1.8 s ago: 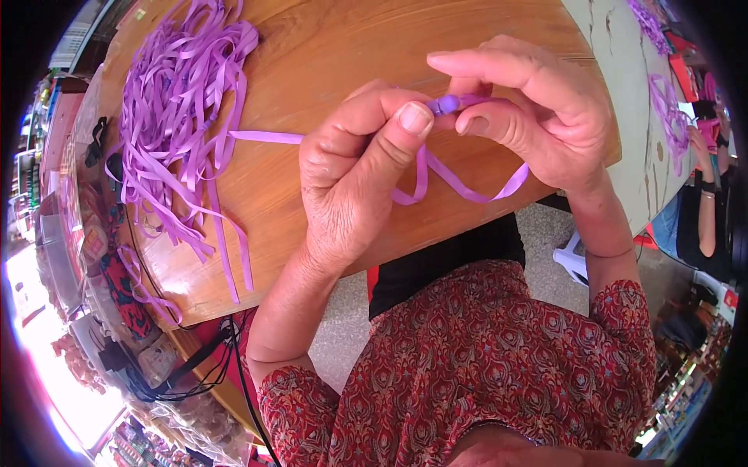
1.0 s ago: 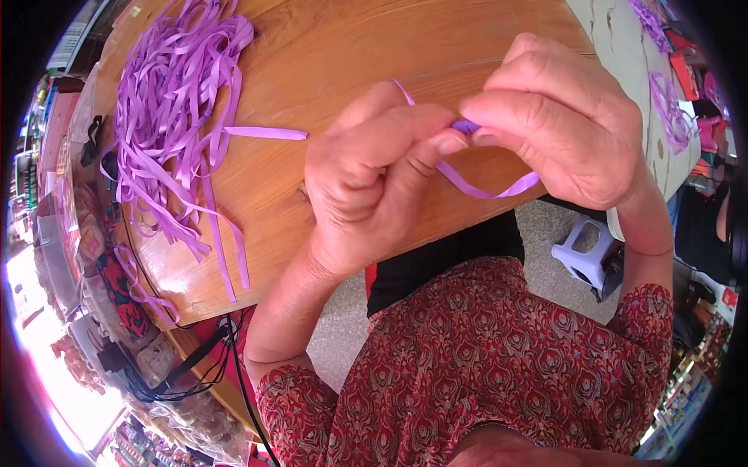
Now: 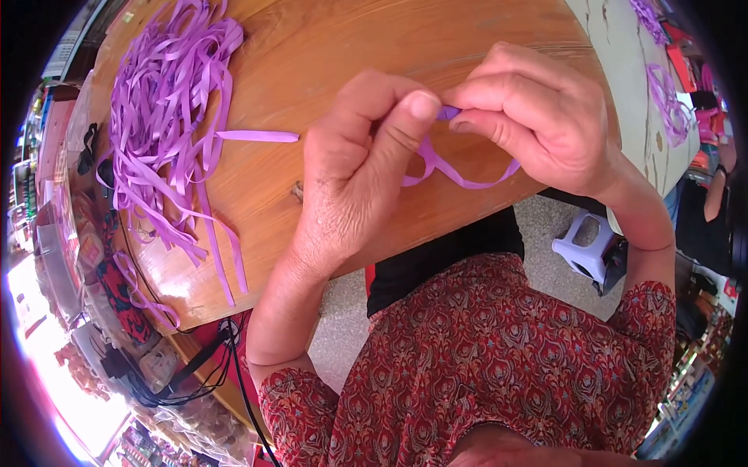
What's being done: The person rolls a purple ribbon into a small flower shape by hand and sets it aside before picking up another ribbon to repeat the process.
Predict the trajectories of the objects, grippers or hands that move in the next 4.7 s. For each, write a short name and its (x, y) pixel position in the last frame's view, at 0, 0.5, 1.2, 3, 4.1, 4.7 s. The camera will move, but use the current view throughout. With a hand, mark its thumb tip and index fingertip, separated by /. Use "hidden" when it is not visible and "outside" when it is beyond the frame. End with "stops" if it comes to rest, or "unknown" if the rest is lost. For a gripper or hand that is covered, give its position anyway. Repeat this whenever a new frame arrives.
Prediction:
purple ribbon with bead: (450, 173) (447, 168) (406, 103) (551, 95) hidden hidden
left hand: (417, 98)/(428, 109) (427, 108)/(441, 127) (472, 212)/(465, 182) (353, 99)/(355, 89) (485, 179)/(489, 157) (491, 179)/(494, 156)
right hand: (465, 119)/(464, 98) (468, 128)/(466, 93) (486, 204)/(490, 201) (673, 68)/(664, 58) (224, 36)/(229, 26) (164, 30)/(186, 16)

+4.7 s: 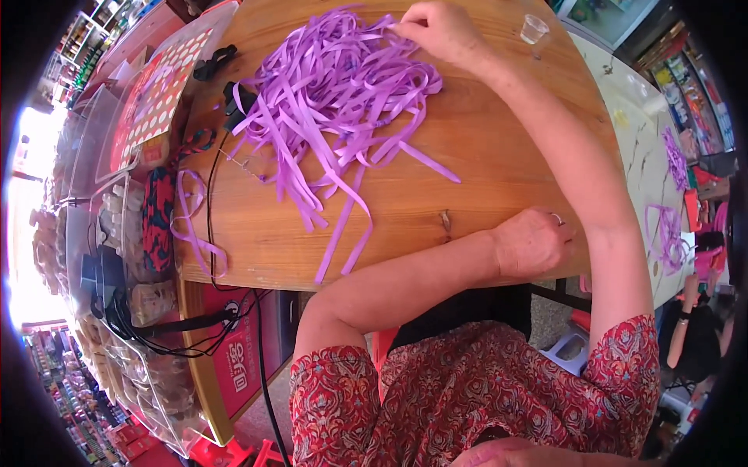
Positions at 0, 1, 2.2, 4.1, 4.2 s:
purple ribbon with bead: (392, 28) (420, 27) (497, 141) (495, 158) (495, 159)
left hand: (549, 260)/(554, 246) (551, 253)/(562, 242) (552, 180)/(555, 171) (557, 192)/(555, 192) (557, 192)/(555, 191)
right hand: (389, 32)/(403, 35) outside (610, 196)/(603, 192) (573, 218)/(572, 211) (574, 219)/(572, 213)

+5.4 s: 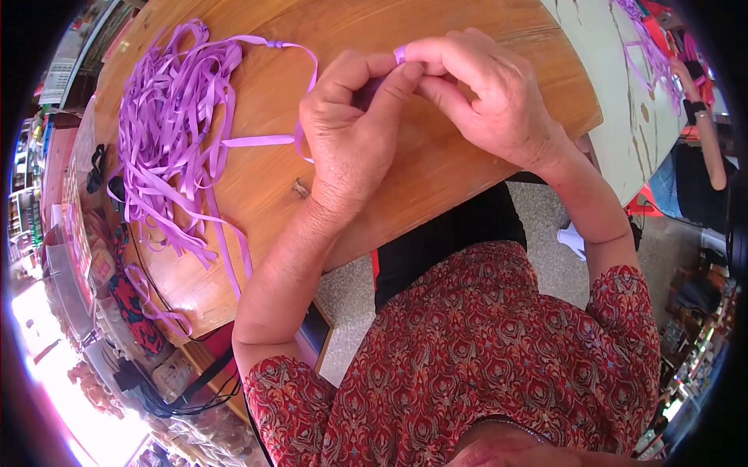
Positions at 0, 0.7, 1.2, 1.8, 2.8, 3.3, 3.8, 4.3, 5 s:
purple ribbon with bead: (313, 72) (317, 72) (317, 55) (318, 52) (328, 55) (329, 58) (332, 56) (320, 74) (316, 72)
left hand: (411, 69)/(408, 67) (413, 72)/(415, 76) (410, 73)/(409, 67) (411, 68)/(407, 59) (411, 75)/(410, 62) (426, 85)/(425, 67) (421, 84)/(420, 75) (438, 103)/(440, 100) (557, 238)/(554, 198)
right hand: (425, 77)/(409, 52) (435, 61)/(423, 44) (447, 58)/(434, 33) (439, 58)/(435, 53) (444, 74)/(444, 61) (456, 74)/(451, 70) (484, 66)/(476, 44) (481, 104)/(481, 80) (410, 156)/(402, 139)

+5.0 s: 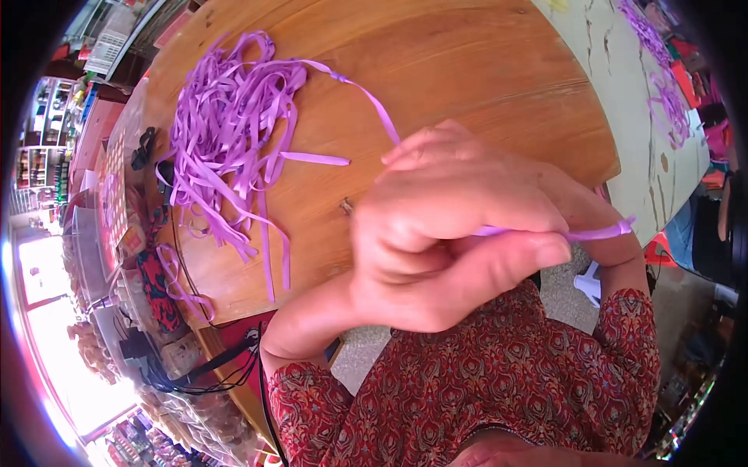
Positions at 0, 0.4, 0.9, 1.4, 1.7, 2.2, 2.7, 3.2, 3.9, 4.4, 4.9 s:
purple ribbon with bead: (383, 117) (448, 103) (450, 131) (490, 98) (392, 71) (406, 69) (389, 66) (410, 80) (405, 76) (412, 77) (427, 79)
left hand: (544, 259)/(544, 231) (126, 153)/(145, 135) (339, 93)/(306, 56) (457, 105)/(458, 105) (467, 104)/(469, 70) (505, 116)/(505, 111) (510, 129)/(510, 128) (526, 131)/(526, 120) (507, 126)/(508, 119) (508, 126)/(513, 127) (513, 132)/(511, 127)
right hand: (445, 191)/(440, 176) (535, 111)/(534, 111) (524, 115)/(508, 111) (561, 105)/(546, 94) (535, 111)/(524, 98) (545, 115)/(538, 97) (543, 143)/(537, 139) (567, 132)/(556, 123) (524, 131)/(518, 109) (531, 136)/(522, 113) (551, 131)/(548, 122)

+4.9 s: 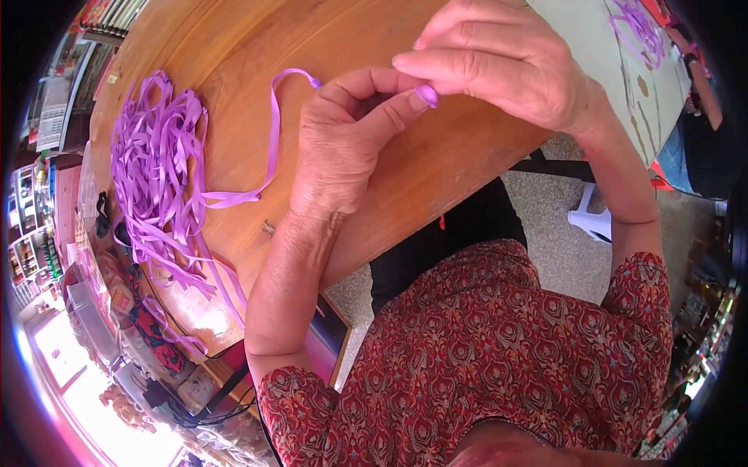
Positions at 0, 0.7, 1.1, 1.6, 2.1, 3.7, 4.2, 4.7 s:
purple ribbon with bead: (283, 74) (288, 68) (287, 66) (292, 65) (295, 61) (296, 61) (297, 59) (272, 69)
left hand: (431, 94)/(429, 87) (424, 82)/(416, 76) (415, 85)/(411, 75) (418, 94)/(418, 80) (423, 98)/(423, 84) (407, 87)/(406, 87) (403, 88)/(400, 84) (412, 86)/(411, 70)
right hand: (470, 85)/(455, 75) (447, 72)/(438, 60) (451, 80)/(439, 72) (447, 89)/(436, 73) (449, 93)/(447, 83) (467, 85)/(465, 75) (448, 109)/(444, 73) (497, 68)/(495, 56)

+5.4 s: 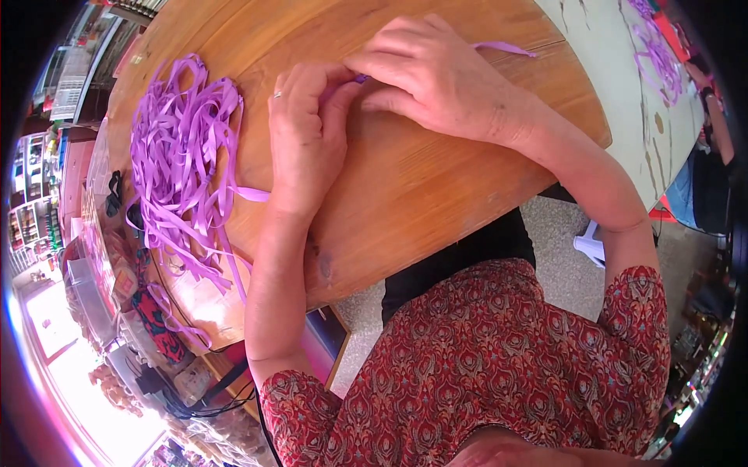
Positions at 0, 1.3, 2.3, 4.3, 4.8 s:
purple ribbon with bead: (361, 78) (389, 76) (340, 81) (386, 177) (354, 170)
left hand: (349, 84)/(351, 72) (186, 194)/(182, 185) (146, 227)/(149, 214) (334, 150)/(333, 126) (341, 147)/(352, 121)
right hand: (383, 95)/(373, 69) (622, 60)/(617, 51) (646, 46)/(630, 25) (409, 136)/(392, 93) (380, 180)/(362, 144)

